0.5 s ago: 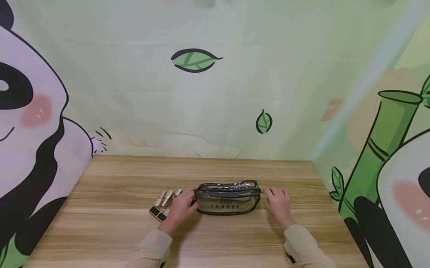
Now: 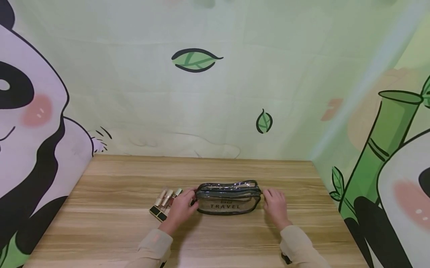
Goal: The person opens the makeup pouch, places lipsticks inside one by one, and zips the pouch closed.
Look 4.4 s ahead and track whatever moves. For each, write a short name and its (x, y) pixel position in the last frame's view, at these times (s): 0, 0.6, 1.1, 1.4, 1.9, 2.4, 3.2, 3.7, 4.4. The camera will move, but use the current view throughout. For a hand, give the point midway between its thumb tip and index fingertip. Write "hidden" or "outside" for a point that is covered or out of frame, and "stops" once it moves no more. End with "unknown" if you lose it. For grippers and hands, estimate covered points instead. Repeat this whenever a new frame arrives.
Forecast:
left hand: (195, 196) (195, 196) (195, 196) (196, 196) (197, 194) (198, 194) (196, 194) (190, 194) (180, 197)
right hand: (259, 189) (254, 189) (254, 190) (252, 188) (258, 177) (249, 180) stops

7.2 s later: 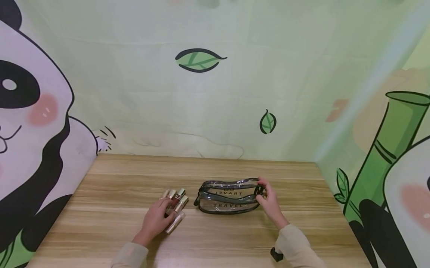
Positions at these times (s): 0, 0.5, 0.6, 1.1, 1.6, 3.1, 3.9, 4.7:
left hand: (176, 201) (175, 202) (175, 202) (175, 202) (175, 202) (175, 201) (164, 192) (164, 193)

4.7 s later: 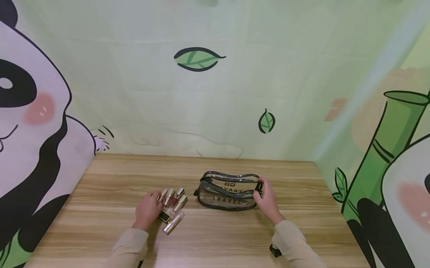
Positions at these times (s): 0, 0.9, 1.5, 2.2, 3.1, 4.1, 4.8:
slim rose-gold lipstick tube: (162, 196) (163, 193) (170, 184) (178, 180) (194, 175) (217, 180) (226, 182)
left hand: (163, 193) (164, 190) (170, 183) (175, 178) (190, 175) (211, 177) (219, 179)

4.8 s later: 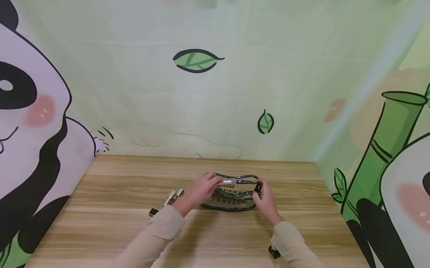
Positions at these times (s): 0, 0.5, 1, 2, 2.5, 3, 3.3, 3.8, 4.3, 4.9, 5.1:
left hand: (218, 179) (219, 182) (219, 182) (221, 182) (220, 182) (220, 183) (220, 183) (220, 182) (217, 181) (205, 178) (200, 178)

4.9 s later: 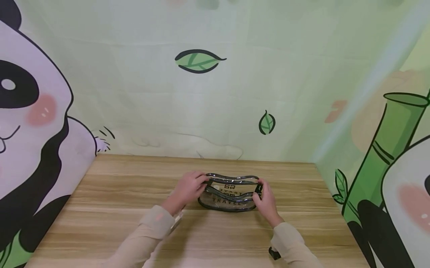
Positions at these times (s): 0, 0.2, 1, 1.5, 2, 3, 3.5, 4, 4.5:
left hand: (206, 178) (201, 178) (178, 185) (173, 192) (171, 195) (170, 196) (171, 197) (170, 196) (170, 193)

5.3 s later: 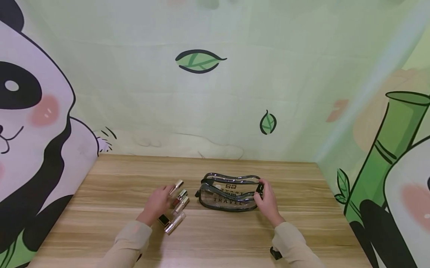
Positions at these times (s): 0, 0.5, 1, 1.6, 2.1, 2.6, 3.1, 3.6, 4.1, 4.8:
shiny gold lipstick tube: (176, 188) (177, 182) (184, 177) (194, 175) (204, 176) (214, 177) (222, 178) (228, 181) (231, 183) (231, 187)
left hand: (175, 186) (176, 181) (182, 177) (191, 175) (200, 175) (208, 175) (215, 177) (219, 179) (222, 181) (223, 183)

